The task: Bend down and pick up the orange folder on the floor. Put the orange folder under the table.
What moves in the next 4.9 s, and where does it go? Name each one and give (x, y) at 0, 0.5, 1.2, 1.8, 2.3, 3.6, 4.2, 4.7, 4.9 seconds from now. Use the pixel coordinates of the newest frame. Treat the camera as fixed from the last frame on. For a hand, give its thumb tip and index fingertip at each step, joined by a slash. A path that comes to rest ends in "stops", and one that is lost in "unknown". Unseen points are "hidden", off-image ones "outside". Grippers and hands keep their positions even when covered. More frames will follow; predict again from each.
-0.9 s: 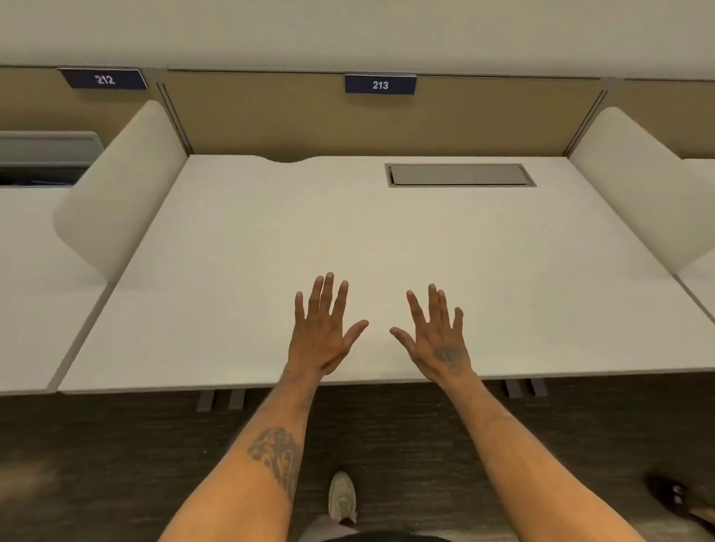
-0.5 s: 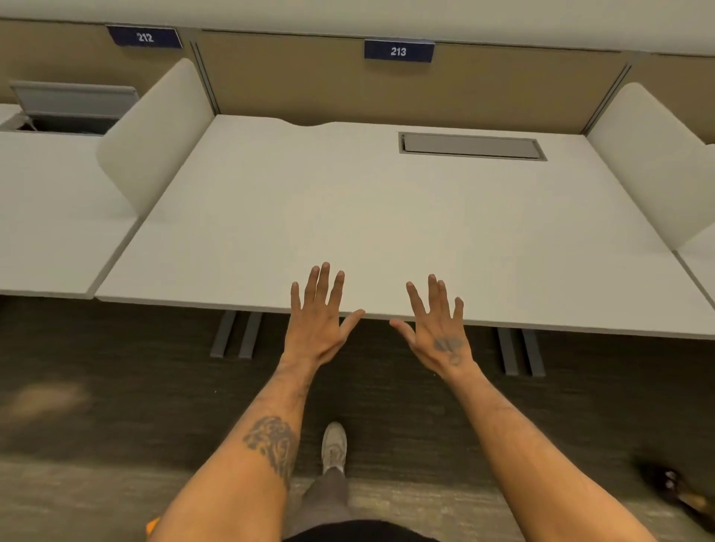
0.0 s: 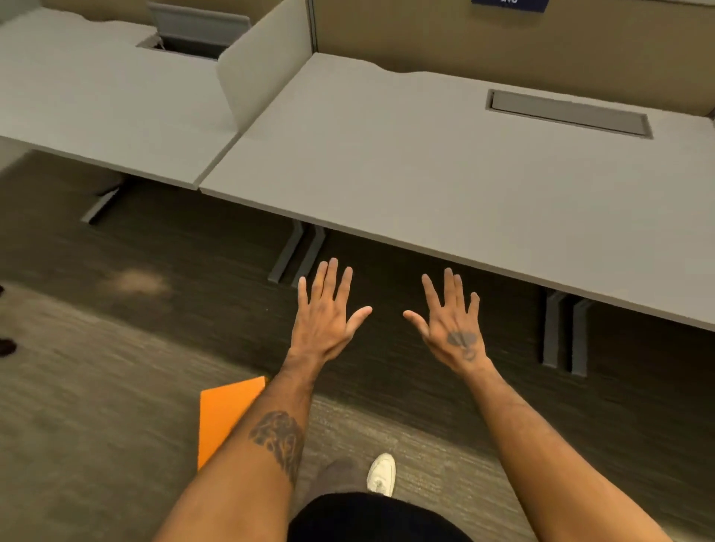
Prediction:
glossy orange box folder: (230, 425) (230, 425) (230, 425) (230, 425) (230, 425) (254, 392) (275, 335) (291, 304) (305, 300)
left hand: (366, 308)/(346, 267) (256, 383)/(229, 348) (116, 504)/(109, 456) (179, 476)/(166, 453) (209, 476)/(191, 462) (225, 430)/(217, 410) (243, 361)/(236, 341) (262, 325)/(258, 304) (277, 320)/(275, 301)
right hand: (408, 310)/(429, 276) (300, 370)/(316, 328) (184, 483)/(214, 433) (219, 473)/(236, 441) (244, 468)/(260, 444) (272, 416)/(279, 416) (290, 356)/(295, 358) (305, 328)/(308, 330) (321, 325)/(326, 327)

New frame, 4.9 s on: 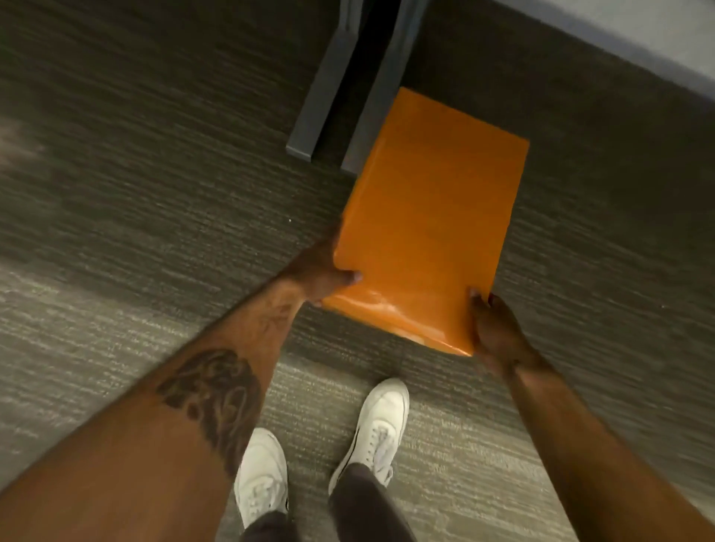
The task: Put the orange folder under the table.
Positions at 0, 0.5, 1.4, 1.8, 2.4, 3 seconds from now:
glossy orange box folder: (431, 218) (449, 186) (445, 178) (455, 134) (450, 120) (448, 125)
left hand: (365, 276)/(350, 217) (388, 240)/(372, 189) (386, 228)/(371, 202) (396, 184)/(383, 160) (391, 168)/(378, 149) (393, 175)/(374, 136)
right hand: (473, 289)/(468, 286) (480, 249)/(474, 247) (460, 257)/(476, 243) (475, 210)/(491, 196) (469, 191)/(487, 178) (473, 185)/(509, 172)

